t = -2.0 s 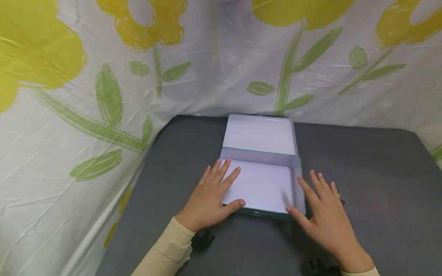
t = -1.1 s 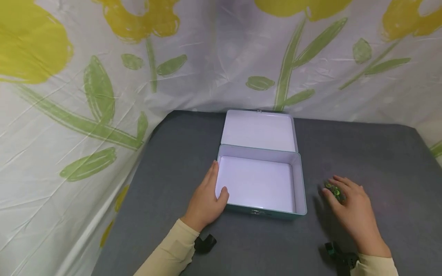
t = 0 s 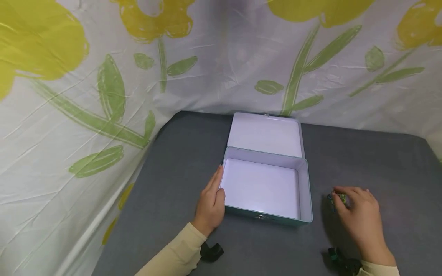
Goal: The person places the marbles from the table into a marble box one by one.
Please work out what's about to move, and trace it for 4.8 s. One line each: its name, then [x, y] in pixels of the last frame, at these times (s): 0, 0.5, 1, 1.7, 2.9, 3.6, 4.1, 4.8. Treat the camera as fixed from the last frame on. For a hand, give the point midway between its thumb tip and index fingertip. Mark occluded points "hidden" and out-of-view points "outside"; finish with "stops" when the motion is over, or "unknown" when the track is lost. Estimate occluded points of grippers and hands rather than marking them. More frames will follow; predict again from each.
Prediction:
red marble: [334, 192] [333, 167] [307, 147] [259, 134] [231, 157] [234, 166] stops
right hand: [328, 192] [329, 169] [303, 149] [255, 135] [227, 158] [231, 167] [232, 167] [229, 164]

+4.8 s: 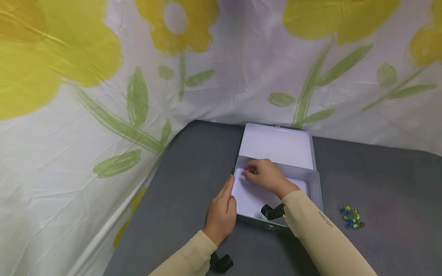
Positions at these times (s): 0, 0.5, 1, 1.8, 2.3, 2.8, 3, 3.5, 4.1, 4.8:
yellow-green marble: hidden hidden hidden hidden hidden hidden hidden hidden [344, 191] [322, 169]
right hand: [240, 172] [245, 164] [275, 163] [335, 184] [347, 198] [343, 204] [343, 204] [344, 202] [342, 191] [319, 170]

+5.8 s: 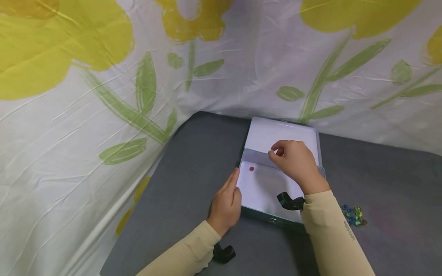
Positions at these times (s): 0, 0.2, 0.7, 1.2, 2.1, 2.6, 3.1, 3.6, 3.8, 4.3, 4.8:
yellow-green marble: [271, 151] [264, 154] [255, 162] [261, 166] [261, 169] [264, 174] stops
right hand: [268, 152] [260, 155] [252, 164] [256, 166] [257, 169] [256, 163] [268, 164] [295, 169] [310, 174] [331, 182] [337, 196]

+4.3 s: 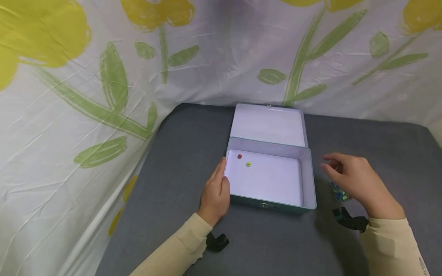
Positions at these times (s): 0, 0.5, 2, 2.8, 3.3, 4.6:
blue marble: hidden hidden hidden [318, 155] [291, 150] [249, 152]
right hand: [316, 163] [323, 177] [325, 176] [311, 152] [284, 148] [246, 152]

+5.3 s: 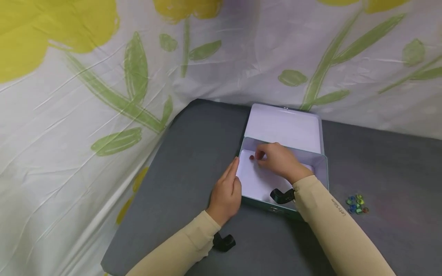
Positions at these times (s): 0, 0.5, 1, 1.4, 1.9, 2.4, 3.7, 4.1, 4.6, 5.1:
blue marble: hidden hidden hidden hidden hidden hidden [351, 197] [351, 199] [350, 193] [347, 173]
right hand: [255, 161] [255, 162] [255, 159] [263, 155] [285, 154] [320, 162] [348, 197] [347, 198] [347, 192] [341, 173]

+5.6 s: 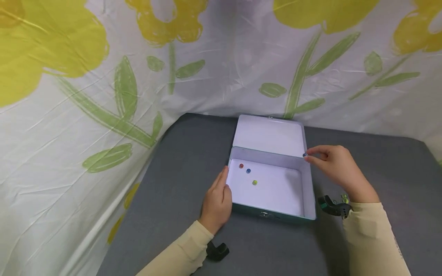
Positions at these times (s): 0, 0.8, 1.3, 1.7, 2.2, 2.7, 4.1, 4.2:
blue marble: [305, 155] [258, 149] [250, 157] [248, 164] [251, 168] [252, 171] stops
right hand: [300, 157] [256, 152] [246, 159] [247, 164] [249, 170] [250, 173] [257, 165] [261, 164]

